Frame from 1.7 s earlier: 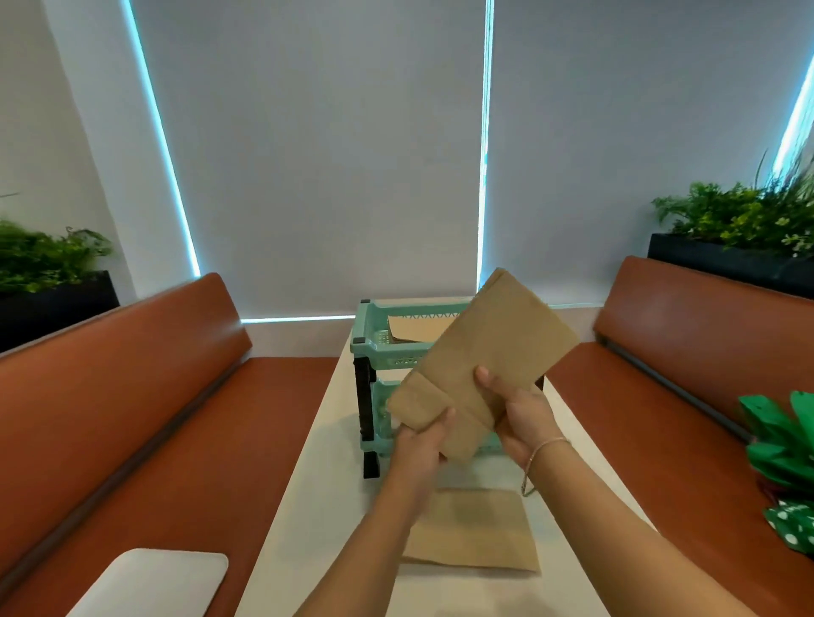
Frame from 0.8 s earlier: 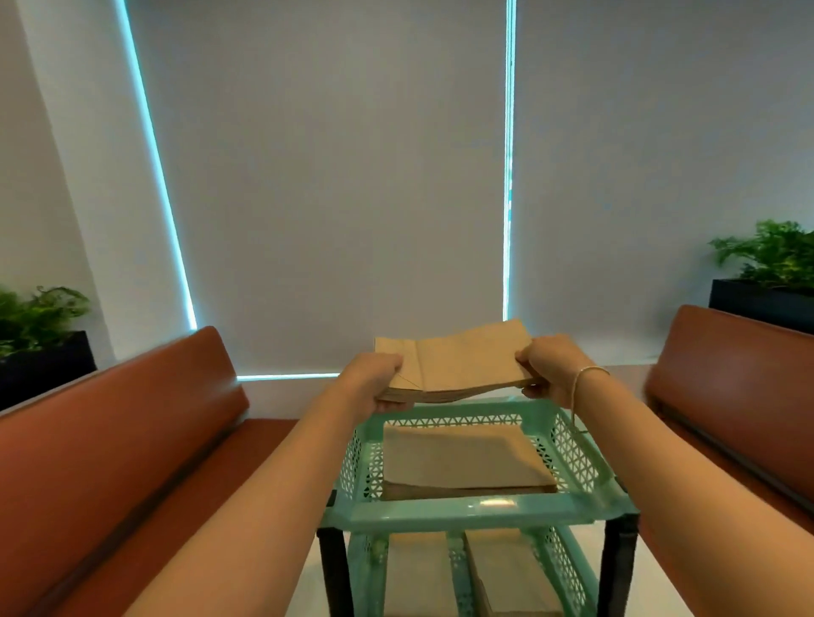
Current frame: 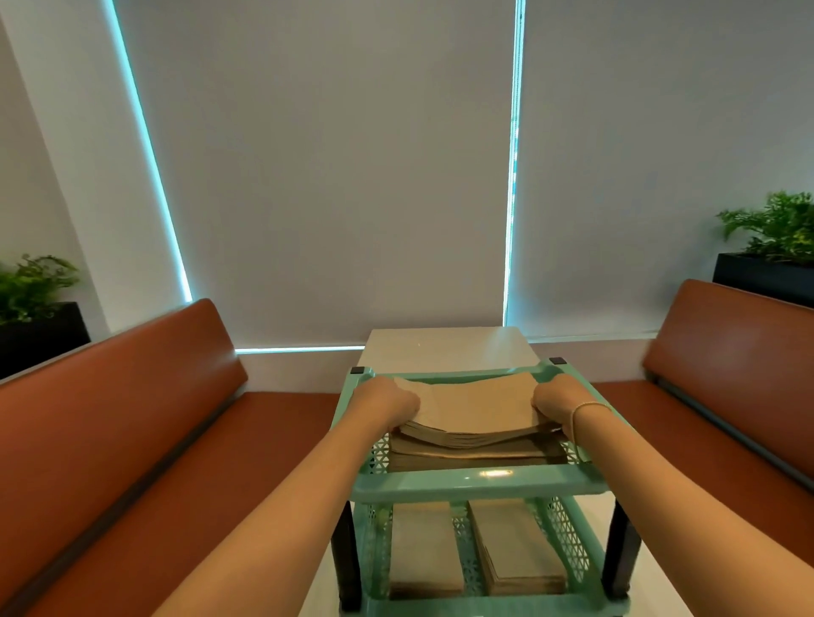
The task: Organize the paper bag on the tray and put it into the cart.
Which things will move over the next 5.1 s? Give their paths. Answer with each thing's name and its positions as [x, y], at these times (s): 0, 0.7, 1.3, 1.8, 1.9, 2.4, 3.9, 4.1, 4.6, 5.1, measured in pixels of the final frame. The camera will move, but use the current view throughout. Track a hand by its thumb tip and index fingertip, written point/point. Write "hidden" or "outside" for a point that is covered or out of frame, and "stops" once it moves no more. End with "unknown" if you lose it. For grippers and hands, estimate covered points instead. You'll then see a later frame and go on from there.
stack of brown paper bags: [471, 410] [466, 422] [470, 421] [468, 390] [467, 379] [468, 409] [462, 419] [458, 420] [462, 420] [468, 441]
stack of brown paper bags: [473, 454] [473, 454] [462, 454] [466, 411] [468, 390] [468, 410] [462, 442] [459, 444] [463, 444] [465, 457]
left hand: [404, 403]/[391, 403] [426, 425]/[419, 424] [434, 399]/[411, 398] [436, 389]/[429, 379] [427, 381]/[420, 366] [437, 401]/[396, 361] [396, 418]/[393, 423] [392, 428]/[392, 425] [402, 415]/[389, 385] [438, 384]/[432, 393]
right hand: [540, 396]/[535, 404] [513, 424]/[523, 423] [512, 424]/[524, 420] [504, 418]/[511, 407] [502, 409]/[501, 390] [507, 416]/[504, 385] [515, 421]/[524, 428] [512, 421]/[527, 429] [508, 425]/[511, 412] [550, 398]/[548, 364]

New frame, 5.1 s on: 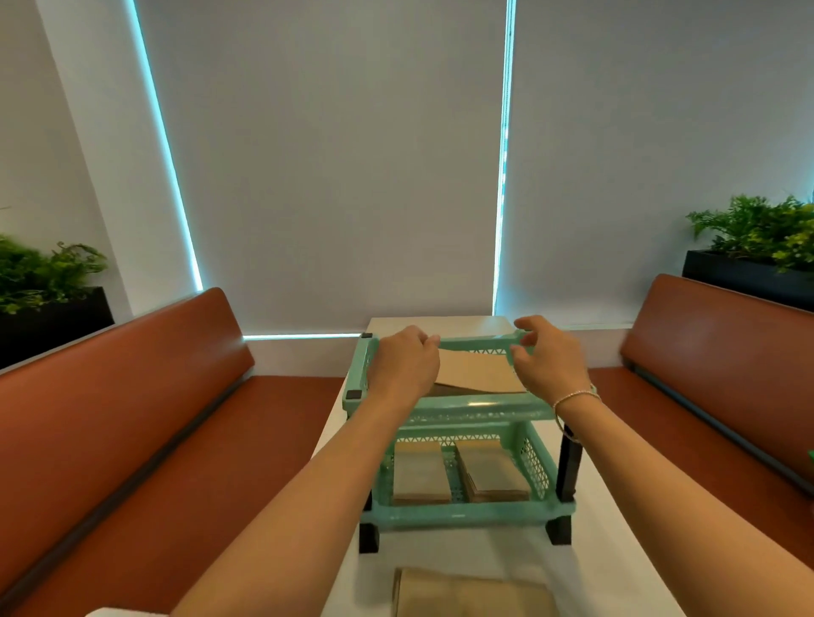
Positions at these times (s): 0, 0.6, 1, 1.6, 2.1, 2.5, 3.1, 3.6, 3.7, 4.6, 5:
stack of brown paper bags: [473, 595] outside outside outside [502, 585] [497, 567] [497, 585] [477, 593] [468, 575] [466, 599] [468, 603]
left hand: [433, 329]/[428, 339] [421, 615]/[398, 596] outside [458, 616]/[427, 570] [472, 593]/[467, 557] [487, 562]/[463, 534] [502, 607]/[465, 561] [473, 548]/[454, 522] [444, 543]/[424, 522] [438, 600]/[423, 563] [438, 605]/[410, 562]
right hand: [514, 343]/[514, 320] outside/[550, 616] outside outside/[548, 605] [550, 553]/[548, 533] outside/[507, 567] outside/[509, 607] outside outside/[522, 603] [511, 597]/[515, 554] [511, 611]/[507, 572]

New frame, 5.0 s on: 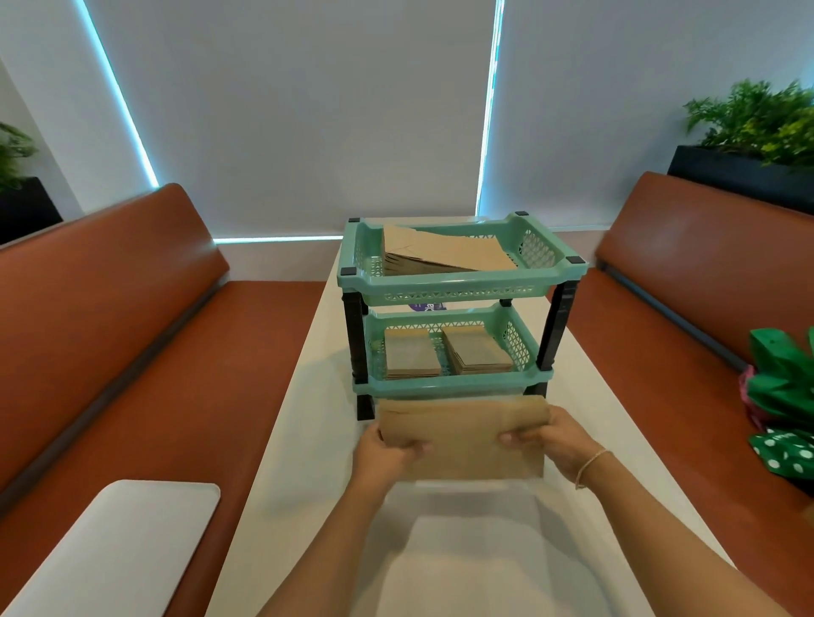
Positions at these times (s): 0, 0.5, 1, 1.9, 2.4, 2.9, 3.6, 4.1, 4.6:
stack of brown paper bags: [445, 251] [445, 251] [445, 251] [445, 251] [445, 251] [443, 246] [457, 203] [457, 215] [461, 211]
stack of brown paper bags: [463, 438] [448, 314] [455, 185] [451, 234] [449, 248] [451, 245] [455, 232] [456, 243] [459, 241]
left hand: [433, 446]/[407, 417] [507, 366]/[490, 350] [462, 251]/[447, 235] [413, 205]/[389, 212] [410, 226]/[397, 228] [428, 241]/[421, 243] [428, 242]/[413, 210] [429, 241]/[395, 199] [429, 233]/[380, 181]
right hand: [498, 444]/[495, 417] [525, 346]/[494, 309] [500, 221]/[514, 210] [495, 232]/[496, 231] [474, 248]/[487, 257] [481, 252]/[481, 253] [502, 242]/[494, 219] [492, 238]/[490, 215] [498, 241]/[494, 222]

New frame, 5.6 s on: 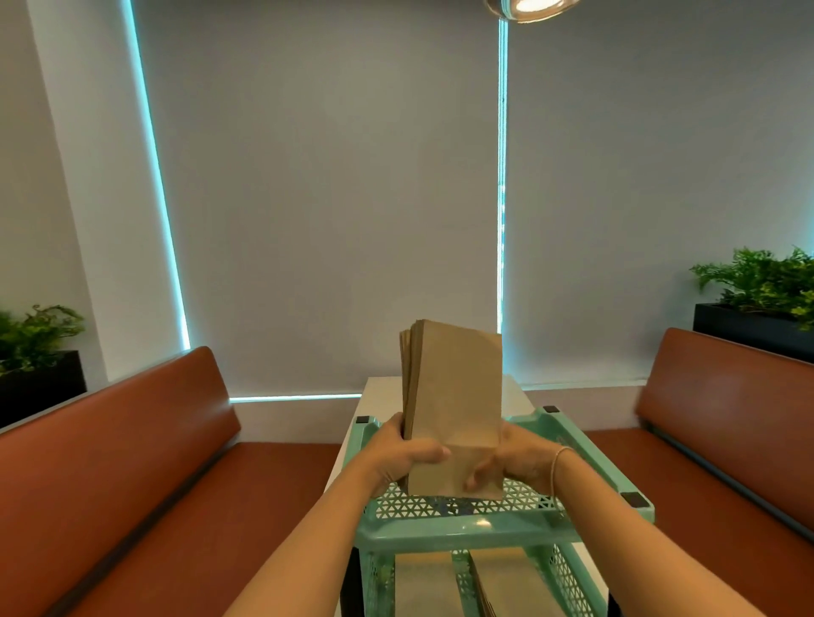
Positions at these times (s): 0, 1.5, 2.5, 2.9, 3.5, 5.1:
stack of brown paper bags: [452, 407] [472, 420] [467, 453] [471, 473] stops
stack of brown paper bags: [454, 407] [470, 421] [466, 452] [470, 463] stops
left hand: [449, 455]/[428, 419] [449, 383]/[442, 361] [414, 452]/[406, 438] [409, 451]/[405, 458] [407, 442]/[394, 447] [409, 456]/[398, 462]
right hand: [472, 493]/[456, 439] [516, 466]/[507, 420] [508, 450]/[508, 425] [513, 420]/[523, 440] [517, 421]/[529, 430] [517, 427]/[528, 449]

